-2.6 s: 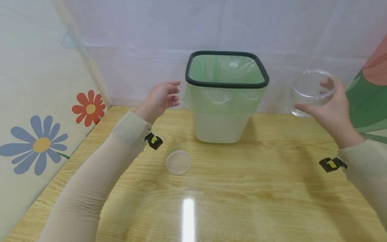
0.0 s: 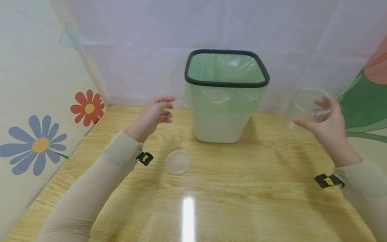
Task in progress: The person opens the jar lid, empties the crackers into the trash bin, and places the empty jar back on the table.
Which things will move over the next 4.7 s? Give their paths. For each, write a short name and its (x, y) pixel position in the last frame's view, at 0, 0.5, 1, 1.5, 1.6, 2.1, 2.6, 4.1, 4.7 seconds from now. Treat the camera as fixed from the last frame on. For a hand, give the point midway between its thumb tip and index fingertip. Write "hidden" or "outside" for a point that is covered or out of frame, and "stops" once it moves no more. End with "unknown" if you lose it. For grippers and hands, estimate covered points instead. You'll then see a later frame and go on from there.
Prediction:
clear plastic jar: (307, 110) (304, 112) (301, 116) (298, 119) (298, 120) (294, 124) (286, 131) (276, 145) (273, 147)
left hand: (167, 102) (165, 107) (165, 110) (164, 113) (164, 114) (162, 117) (161, 120) (160, 129) (161, 133)
right hand: (302, 105) (299, 108) (296, 113) (294, 116) (294, 117) (292, 120) (282, 128) (272, 139) (269, 144)

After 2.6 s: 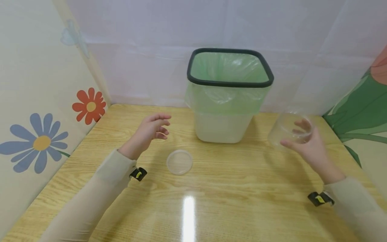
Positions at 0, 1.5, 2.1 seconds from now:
clear plastic jar: (290, 132) (279, 146) (276, 148)
left hand: (163, 119) (162, 129) (163, 132)
right hand: (286, 128) (275, 140) (272, 144)

